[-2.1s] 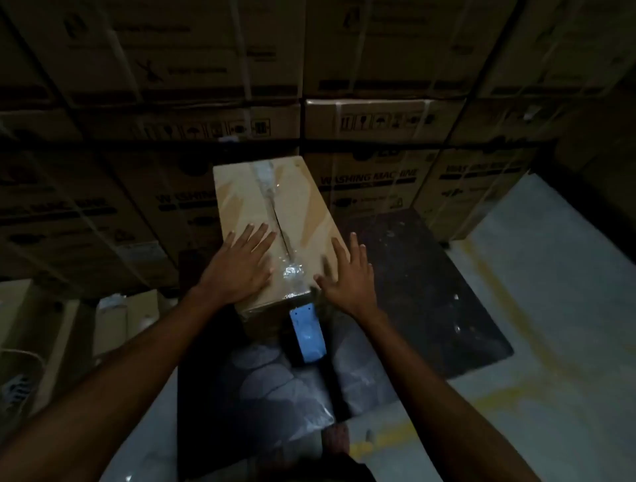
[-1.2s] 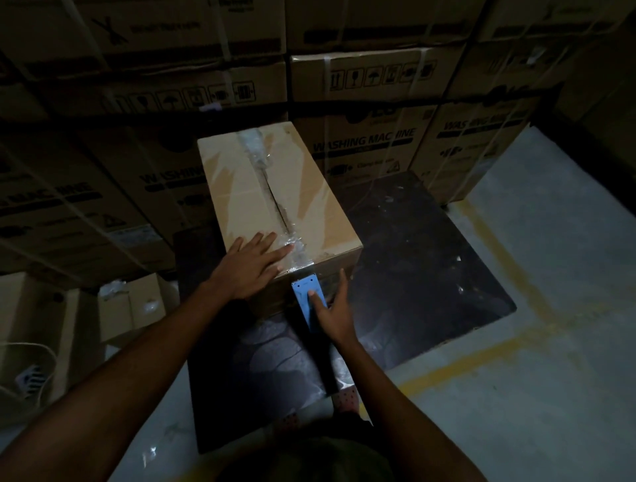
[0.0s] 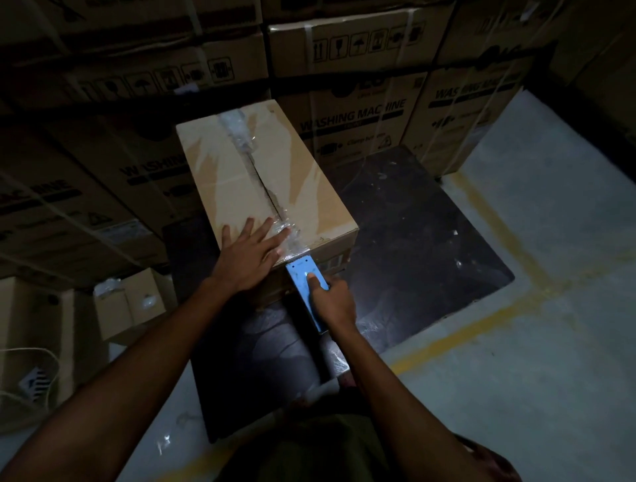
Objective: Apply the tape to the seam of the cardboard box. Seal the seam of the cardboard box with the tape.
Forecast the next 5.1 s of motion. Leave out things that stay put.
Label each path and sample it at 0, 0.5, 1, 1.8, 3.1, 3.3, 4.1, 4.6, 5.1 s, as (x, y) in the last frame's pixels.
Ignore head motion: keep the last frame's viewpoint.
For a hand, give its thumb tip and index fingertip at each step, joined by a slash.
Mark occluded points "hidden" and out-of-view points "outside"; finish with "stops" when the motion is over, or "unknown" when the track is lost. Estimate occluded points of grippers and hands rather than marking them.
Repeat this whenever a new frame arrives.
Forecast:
blue tape dispenser with clear tape roll: (308, 290) (309, 302) (319, 304) (331, 301) (318, 234) (317, 232) (304, 214) stops
left hand: (279, 248)/(286, 225) (279, 248)/(287, 225) (292, 258)/(286, 226) (297, 261)/(285, 224) (294, 206)/(287, 199) (293, 202)/(284, 177) (281, 183)/(267, 148) (282, 182)/(267, 156) (278, 183)/(260, 165)
right hand: (310, 272)/(317, 284) (311, 279)/(319, 293) (323, 289)/(318, 289) (324, 280)/(330, 286) (326, 210)/(304, 224) (326, 209)/(305, 224) (301, 188)/(301, 196) (297, 169)/(296, 172) (290, 168)/(292, 175)

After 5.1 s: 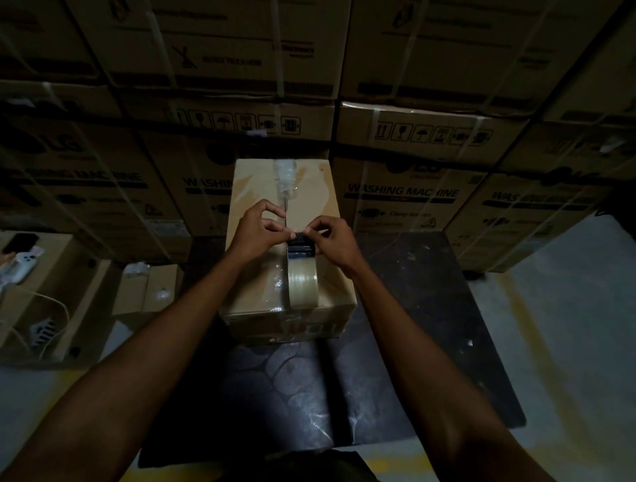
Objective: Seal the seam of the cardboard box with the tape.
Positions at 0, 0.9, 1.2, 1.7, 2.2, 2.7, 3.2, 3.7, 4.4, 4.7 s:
left hand: (293, 238)/(282, 218) (277, 280)/(275, 266) (296, 274)/(305, 262) (296, 263)/(304, 255) (304, 279)/(308, 270) (302, 291)/(308, 277) (301, 274)/(271, 238) (272, 227)/(274, 220) (276, 219)/(278, 221) (279, 217)/(279, 220)
right hand: (307, 229)/(308, 235) (314, 232)/(311, 235) (312, 231)/(310, 235) (297, 235)/(304, 238) (298, 230)/(303, 230) (298, 223)/(303, 222) (290, 221)/(293, 219) (287, 221)/(291, 218) (299, 228)/(298, 217) (306, 222)/(304, 222)

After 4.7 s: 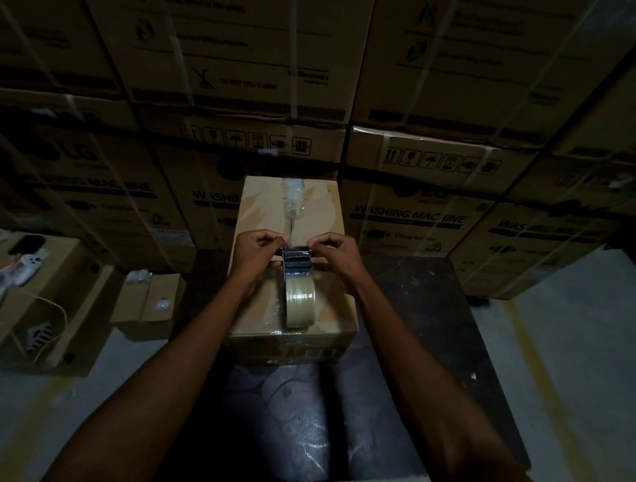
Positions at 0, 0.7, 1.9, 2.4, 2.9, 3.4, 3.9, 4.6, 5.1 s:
left hand: (284, 238)/(285, 242) (289, 237)/(287, 240) (286, 237)/(289, 234) (284, 239)/(291, 237) (293, 237)/(293, 235) (294, 239)/(290, 232) stops

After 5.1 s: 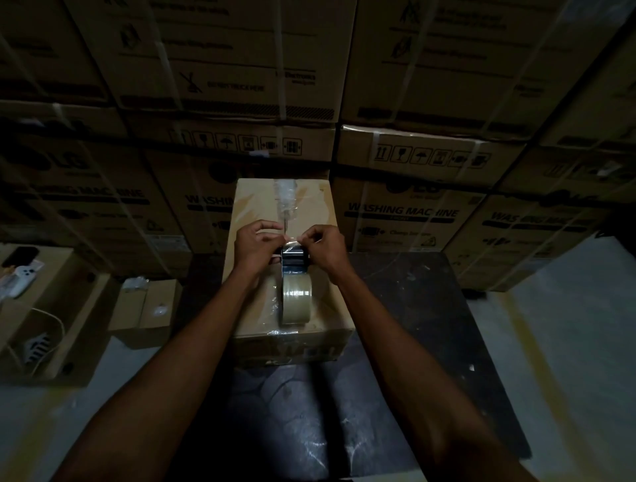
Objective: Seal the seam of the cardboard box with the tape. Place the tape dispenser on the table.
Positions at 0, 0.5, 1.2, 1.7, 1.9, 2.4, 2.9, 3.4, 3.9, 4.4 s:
blue tape dispenser with clear tape roll: (295, 284) (295, 285) (297, 287) (295, 287) (293, 287) (293, 287) (296, 287) (333, 281) (387, 284) (358, 314)
left hand: (286, 237)/(283, 229) (285, 239)/(280, 230) (284, 240)/(279, 230) (286, 240)/(281, 231) (284, 240)/(279, 230) (282, 241)/(278, 231) (284, 241)/(281, 231) (316, 264)/(303, 232) (347, 301)/(333, 266) (346, 306)/(334, 269)
right hand: (301, 239)/(301, 243) (309, 240)/(301, 242) (317, 259)/(311, 242) (298, 288)/(305, 268) (296, 288)/(305, 270) (290, 289)/(304, 268) (290, 291)/(299, 267) (333, 287)/(342, 263) (386, 285)/(396, 268) (355, 313)/(357, 308)

